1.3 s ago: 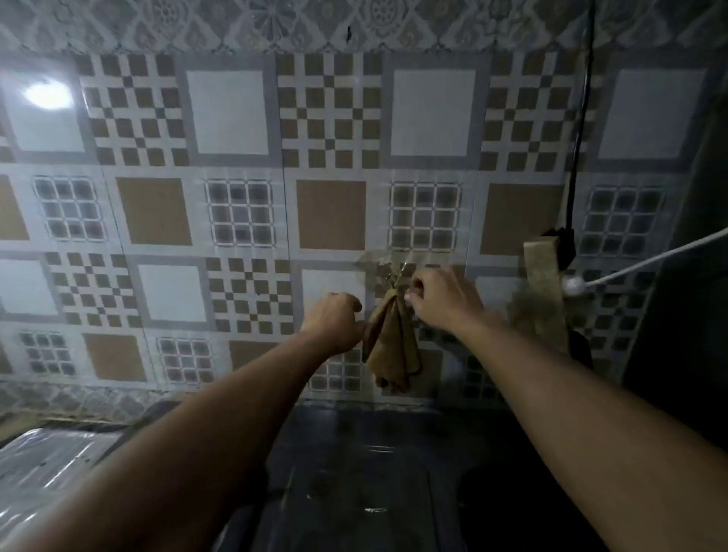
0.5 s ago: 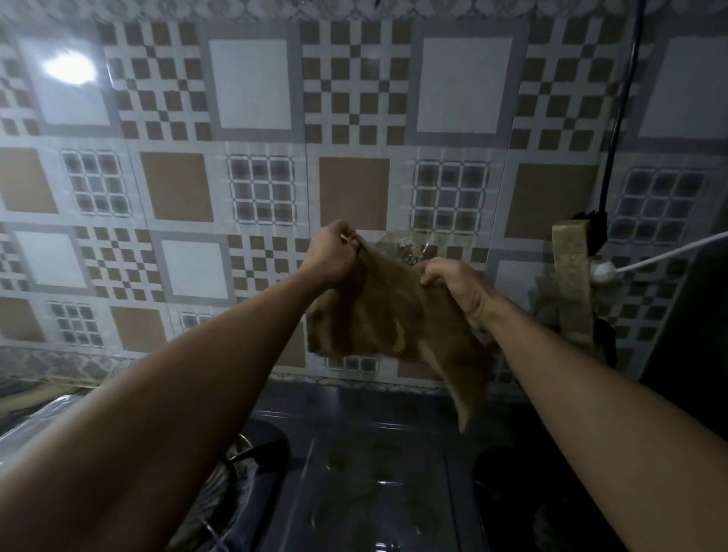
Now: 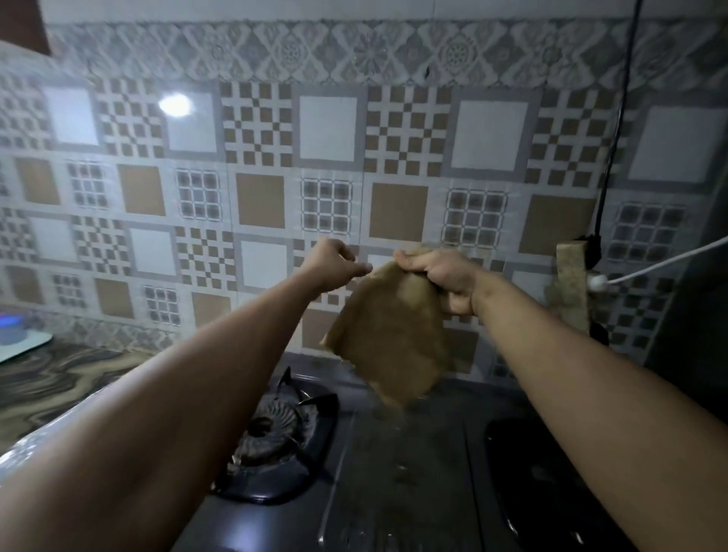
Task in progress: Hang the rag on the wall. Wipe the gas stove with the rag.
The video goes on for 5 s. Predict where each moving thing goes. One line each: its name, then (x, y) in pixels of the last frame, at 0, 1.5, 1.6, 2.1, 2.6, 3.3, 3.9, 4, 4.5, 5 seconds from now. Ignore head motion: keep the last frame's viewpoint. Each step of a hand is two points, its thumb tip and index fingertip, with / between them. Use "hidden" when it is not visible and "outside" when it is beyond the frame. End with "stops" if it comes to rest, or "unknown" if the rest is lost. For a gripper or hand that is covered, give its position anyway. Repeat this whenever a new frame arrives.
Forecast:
brown cloth rag: (390, 330) (401, 369) (405, 371) (408, 353) (426, 344) (417, 396) (426, 383) (445, 375) (441, 373) (400, 401)
left hand: (371, 266)/(356, 266) (346, 331)/(326, 361) (355, 342)/(342, 353) (351, 306)/(344, 282) (357, 291)/(351, 290) (428, 323)/(413, 335) (447, 355)/(452, 339) (454, 354)/(449, 334) (283, 375)/(284, 387) (246, 375)/(230, 363)
right hand: (392, 257)/(384, 266) (424, 299)/(425, 289) (435, 296)/(434, 287) (464, 309)/(466, 292) (486, 276)/(482, 297) (442, 340)/(422, 336) (471, 335)/(413, 358) (479, 338)/(423, 335) (440, 325)/(428, 346) (379, 390)/(388, 365)

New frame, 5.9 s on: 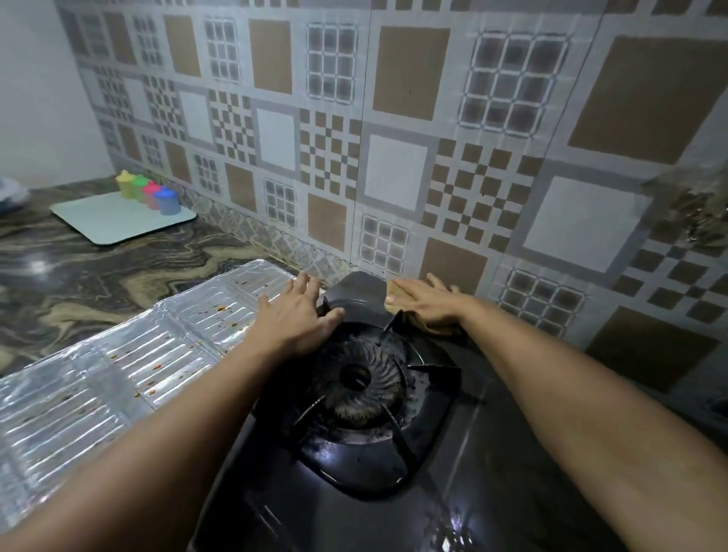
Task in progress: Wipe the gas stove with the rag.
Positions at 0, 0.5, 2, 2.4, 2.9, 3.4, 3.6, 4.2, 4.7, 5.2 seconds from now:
brown cloth rag: (416, 305) (341, 296) (467, 368) (489, 362) (502, 390) (463, 487) (473, 432) (456, 468) outside outside
left hand: (341, 306)/(313, 272) (318, 297)/(298, 260) (340, 300)/(298, 278) (352, 303)/(318, 278) (432, 352)/(416, 324) (437, 369)/(419, 350) (429, 368)/(417, 352) (416, 370)/(427, 356) (426, 353)/(406, 346) (229, 343)/(238, 337)
right hand: (387, 299)/(394, 277) (317, 300)/(305, 291) (460, 364)/(468, 329) (481, 346)/(508, 322) (498, 376)/(514, 346) (451, 484)/(472, 414) (467, 421)/(484, 378) (434, 474)/(455, 403) outside/(422, 464) outside/(310, 491)

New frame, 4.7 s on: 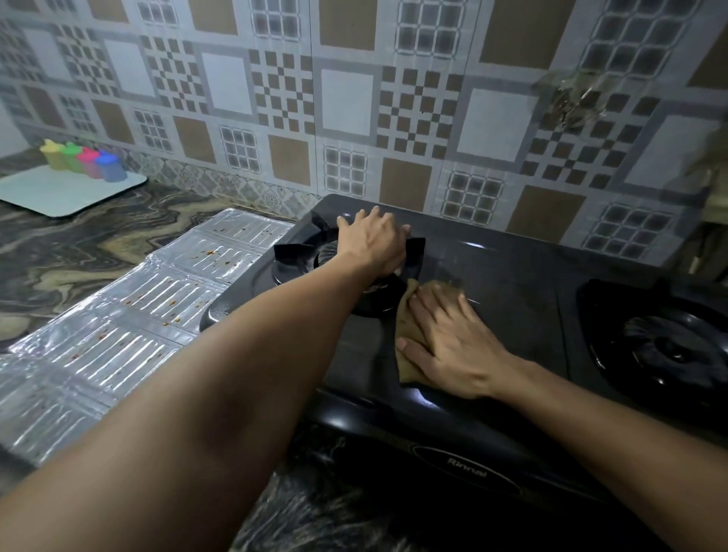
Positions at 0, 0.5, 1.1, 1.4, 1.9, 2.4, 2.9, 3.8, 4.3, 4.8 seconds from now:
brown cloth rag: (419, 332) (344, 360) (257, 326) (235, 305) (249, 293) (260, 282) (282, 249) (334, 210) (392, 220) (424, 231)
left hand: (403, 225)/(387, 229) (260, 242)/(261, 242) (186, 307)/(207, 316) (183, 309)/(204, 316) (186, 307)/(212, 315) (207, 288)/(220, 309) (232, 245)/(248, 283) (329, 207)/(291, 224) (324, 210)/(286, 220) (324, 209)/(312, 213)
right hand: (401, 336)/(412, 293) (322, 358)/(347, 312) (220, 319)/(254, 287) (195, 300)/(246, 263) (232, 287)/(256, 290) (251, 278)/(267, 263) (287, 236)/(284, 234) (340, 214)/(342, 193) (392, 215)/(370, 190) (436, 230)/(430, 217)

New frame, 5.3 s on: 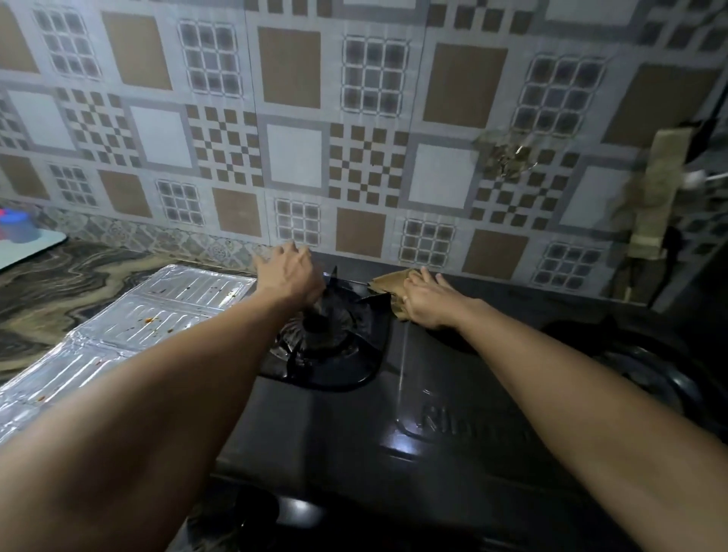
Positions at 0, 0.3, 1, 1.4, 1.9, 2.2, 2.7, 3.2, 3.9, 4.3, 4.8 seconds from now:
brown cloth rag: (398, 290) (441, 283) (485, 293) (602, 311) (633, 321) (641, 326) (684, 352) outside outside outside (696, 508)
left hand: (318, 269)/(300, 255) (401, 267)/(374, 270) (441, 276)/(420, 269) (510, 290)/(481, 281) (612, 299)/(561, 283) (625, 324)/(561, 284) (624, 323)/(558, 289) (626, 322)/(572, 281) (659, 385)/(614, 330) (627, 368)/(606, 338) (625, 367)/(605, 337)
right hand: (406, 297)/(410, 280) (443, 291)/(450, 275) (485, 294)/(472, 273) (582, 309)/(565, 287) (598, 310)/(582, 294) (625, 319)/(622, 298) (666, 342)/(662, 340) (727, 404)/(703, 392) outside outside (684, 530)/(696, 476)

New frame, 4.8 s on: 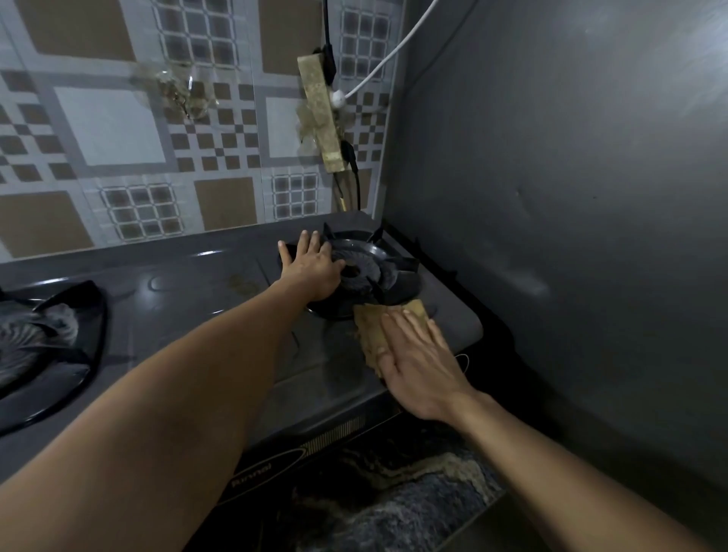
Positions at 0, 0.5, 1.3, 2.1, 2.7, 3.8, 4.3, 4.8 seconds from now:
brown cloth rag: (384, 330) (406, 319) (283, 330) (259, 279) (207, 281) (166, 317) (235, 302) (224, 310)
left hand: (340, 258)/(326, 242) (342, 255)/(324, 241) (207, 255)/(191, 243) (99, 283)/(91, 278) (69, 284)/(88, 298) (62, 287)/(81, 293) stops
right hand: (379, 347)/(383, 310) (398, 331)/(401, 297) (265, 349)/(271, 305) (218, 294)/(241, 260) (174, 302)/(176, 270) (124, 336)/(108, 316) (267, 238)/(266, 226) (202, 308)/(183, 282)

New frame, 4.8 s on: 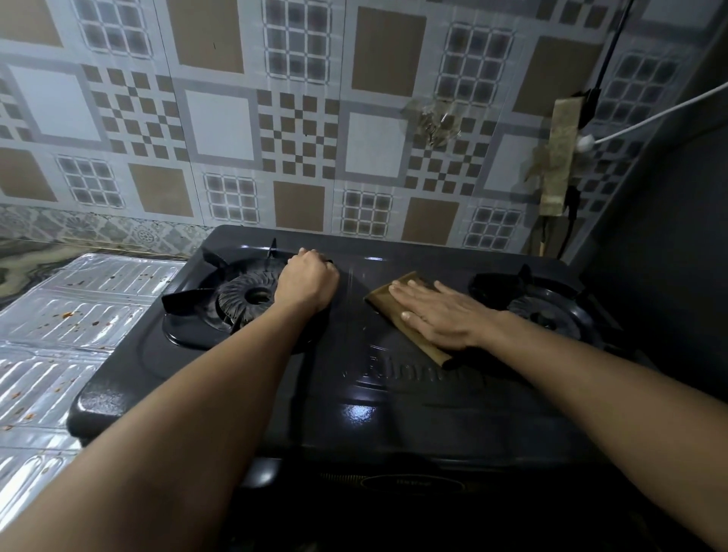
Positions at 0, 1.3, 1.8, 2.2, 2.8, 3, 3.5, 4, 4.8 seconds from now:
brown cloth rag: (412, 318) (374, 327) (397, 343) (462, 409) (491, 401) (580, 426) (657, 427) (638, 426) (433, 409)
left hand: (320, 264)/(324, 271) (321, 263)/(322, 269) (340, 278)/(314, 256) (351, 286)/(315, 256) (414, 308)/(396, 296) (456, 329)/(437, 319) (502, 358)/(487, 345) (486, 352)/(484, 346) (226, 344)/(234, 316)
right hand: (404, 311)/(392, 283) (350, 333)/(340, 301) (362, 354)/(360, 317) (438, 397)/(424, 350) (484, 427)/(461, 373) (578, 437)/(552, 380) (675, 431)/(642, 385) (653, 439)/(617, 379) (426, 425)/(385, 371)

